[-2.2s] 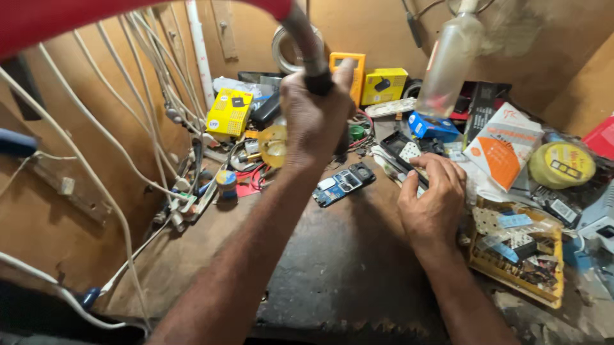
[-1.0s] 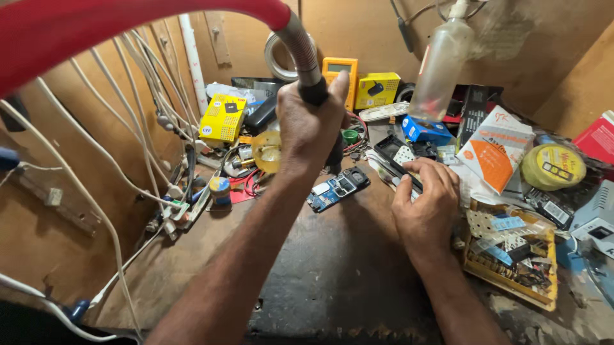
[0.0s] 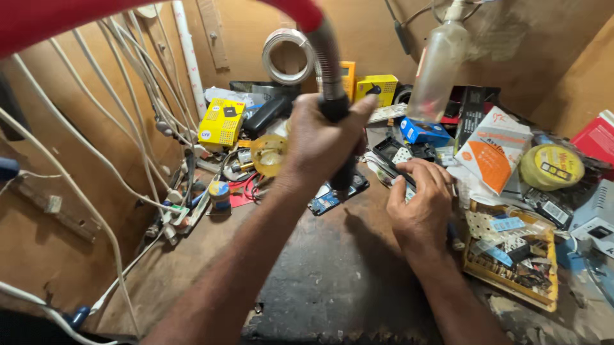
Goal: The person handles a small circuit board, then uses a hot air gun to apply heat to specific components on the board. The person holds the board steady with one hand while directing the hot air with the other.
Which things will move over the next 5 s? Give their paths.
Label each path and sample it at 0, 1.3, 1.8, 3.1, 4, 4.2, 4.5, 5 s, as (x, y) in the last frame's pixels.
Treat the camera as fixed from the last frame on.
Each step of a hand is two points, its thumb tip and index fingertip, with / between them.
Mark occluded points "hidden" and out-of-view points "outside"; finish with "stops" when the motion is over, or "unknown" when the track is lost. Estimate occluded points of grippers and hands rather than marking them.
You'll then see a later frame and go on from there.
black hot air gun with red hose: (334, 106) (318, 94) (333, 102) (324, 94) (338, 95) (333, 94) (322, 91) (327, 96)
left hand: (362, 92)/(354, 127) (354, 77)/(353, 108) (360, 80)/(355, 114) (364, 81)/(359, 116) (370, 80)/(366, 112) (371, 83)/(366, 114) (359, 76)/(358, 108) (357, 78)/(355, 107)

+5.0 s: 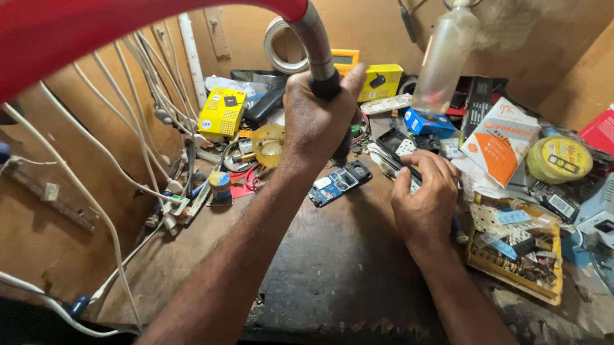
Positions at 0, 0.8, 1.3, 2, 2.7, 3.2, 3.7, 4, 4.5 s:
black hot air gun with red hose: (325, 87) (334, 89) (324, 84) (335, 97) (339, 94) (336, 98) (319, 88) (321, 88) (338, 95)
left hand: (356, 69)/(354, 99) (373, 71)/(365, 106) (369, 64)/(365, 99) (369, 73)/(364, 108) (370, 76)/(363, 110) (370, 73)/(363, 111) (362, 71)/(360, 104) (362, 71)/(360, 106) (369, 73)/(365, 107)

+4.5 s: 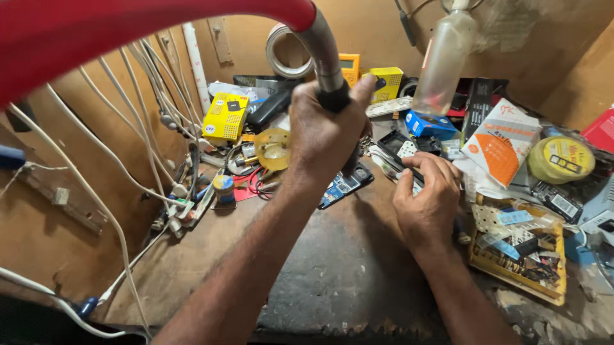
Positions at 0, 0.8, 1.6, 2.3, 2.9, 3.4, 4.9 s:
black hot air gun with red hose: (334, 98) (333, 92) (332, 93) (316, 87) (316, 92) (320, 95) (333, 100)

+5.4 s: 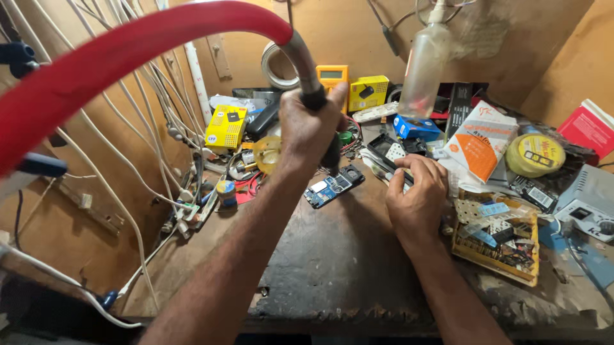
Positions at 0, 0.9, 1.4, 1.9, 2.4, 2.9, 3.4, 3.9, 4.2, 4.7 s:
black hot air gun with red hose: (314, 99) (315, 109) (300, 104) (302, 103) (314, 106) (306, 109) (296, 104) (309, 112) stops
left hand: (343, 83)/(342, 109) (340, 89)/(340, 115) (331, 89)/(331, 112) (333, 88)/(334, 108) (338, 87)/(337, 109) (335, 91)/(333, 115) (332, 88)/(329, 116) (336, 90)/(332, 116) (339, 90)/(336, 114) (338, 94)/(333, 120)

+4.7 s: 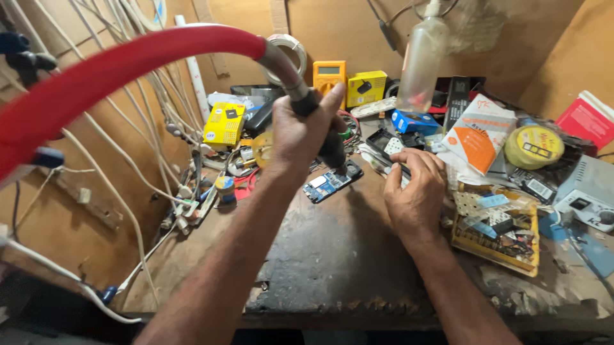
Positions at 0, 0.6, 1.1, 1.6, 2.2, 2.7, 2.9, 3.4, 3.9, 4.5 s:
black hot air gun with red hose: (305, 103) (302, 101) (307, 103) (307, 102) (303, 105) (324, 104) (311, 102) (305, 102) (309, 98) (315, 99)
left hand: (335, 85)/(330, 112) (336, 88)/(330, 116) (337, 87)/(336, 112) (335, 84)/(334, 107) (333, 89)/(330, 117) (357, 91)/(352, 120) (341, 83)/(340, 109) (333, 82)/(334, 107) (334, 80)/(335, 103) (341, 81)/(341, 105)

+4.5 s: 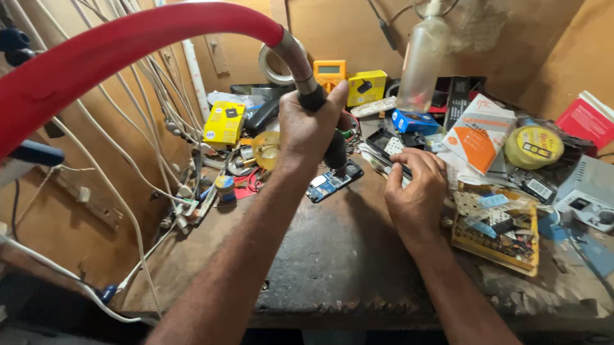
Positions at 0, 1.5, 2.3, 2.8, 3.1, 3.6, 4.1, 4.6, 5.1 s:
black hot air gun with red hose: (313, 99) (309, 94) (303, 99) (292, 94) (293, 96) (314, 101) (303, 98) (273, 101) (274, 104)
left hand: (338, 81)/(338, 105) (335, 77)/(334, 99) (334, 81)/(332, 106) (329, 78)/(330, 103) (329, 78)/(331, 98) (339, 79)/(339, 104) (332, 77)/(332, 103) (295, 71)/(302, 101) (297, 75)/(302, 101)
right hand: (400, 164)/(398, 161) (402, 164)/(399, 160) (401, 165)/(398, 160) (401, 164)/(399, 160) (402, 164)/(400, 160) (403, 164)/(400, 160) (399, 165)/(397, 155) (360, 193)/(349, 170) (356, 192)/(347, 171)

